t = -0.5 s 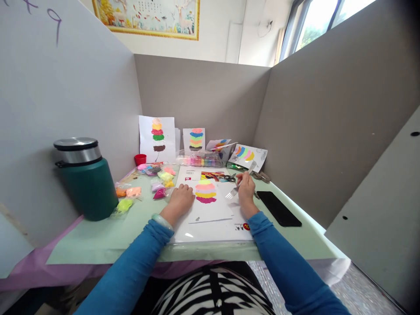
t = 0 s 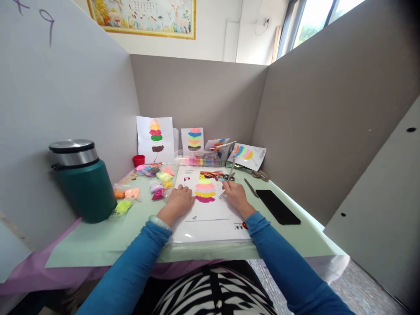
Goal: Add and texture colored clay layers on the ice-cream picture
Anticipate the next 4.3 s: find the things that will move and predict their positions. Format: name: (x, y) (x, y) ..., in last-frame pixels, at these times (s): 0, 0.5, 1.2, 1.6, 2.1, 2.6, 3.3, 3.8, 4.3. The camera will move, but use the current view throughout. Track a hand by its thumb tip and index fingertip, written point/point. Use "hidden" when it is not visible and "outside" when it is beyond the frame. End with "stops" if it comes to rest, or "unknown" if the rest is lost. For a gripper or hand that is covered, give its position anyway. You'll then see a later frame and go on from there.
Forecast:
metal fork: (229, 179) (226, 183) (223, 185) (223, 185) (225, 183) stops
right hand: (224, 182)/(224, 190) (219, 184)/(220, 189) (216, 187)/(216, 192) (214, 188)/(216, 193) (219, 188)/(220, 193) (219, 186)/(221, 192) (223, 187)/(224, 192) (218, 187)/(219, 193) (222, 186)/(222, 191)

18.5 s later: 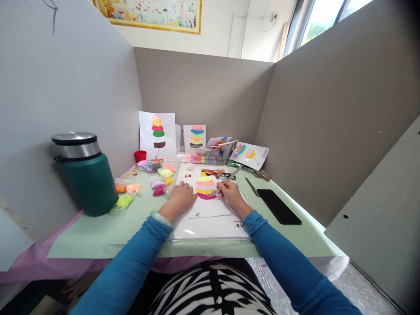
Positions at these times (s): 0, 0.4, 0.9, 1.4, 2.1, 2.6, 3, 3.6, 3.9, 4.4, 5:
metal fork: (226, 181) (229, 181) (229, 181) (227, 180) (226, 182) (226, 181) (220, 181) (218, 181) stops
right hand: (219, 184)/(218, 189) (222, 183)/(221, 188) (222, 183)/(221, 188) (221, 184)/(220, 189) (219, 185)/(219, 191) (218, 185)/(218, 191) (212, 185)/(212, 191) (210, 184)/(210, 190) stops

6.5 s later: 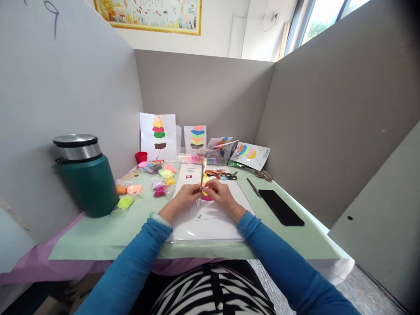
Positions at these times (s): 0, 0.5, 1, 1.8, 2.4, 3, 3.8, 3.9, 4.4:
metal fork: (201, 182) (182, 179) (186, 181) (183, 179) (185, 176) (192, 168) (185, 180) stops
left hand: (203, 193)/(204, 194) (194, 185)/(195, 186) (194, 189)/(196, 192) (190, 187)/(193, 190) (190, 189)/(192, 193) (197, 181)/(198, 185) (193, 189)/(195, 192) stops
right hand: (206, 188)/(207, 189) (226, 187)/(228, 190) (226, 188)/(227, 190) (226, 188)/(227, 190) (226, 188)/(227, 190) (226, 188)/(227, 190) (225, 191)/(225, 191) stops

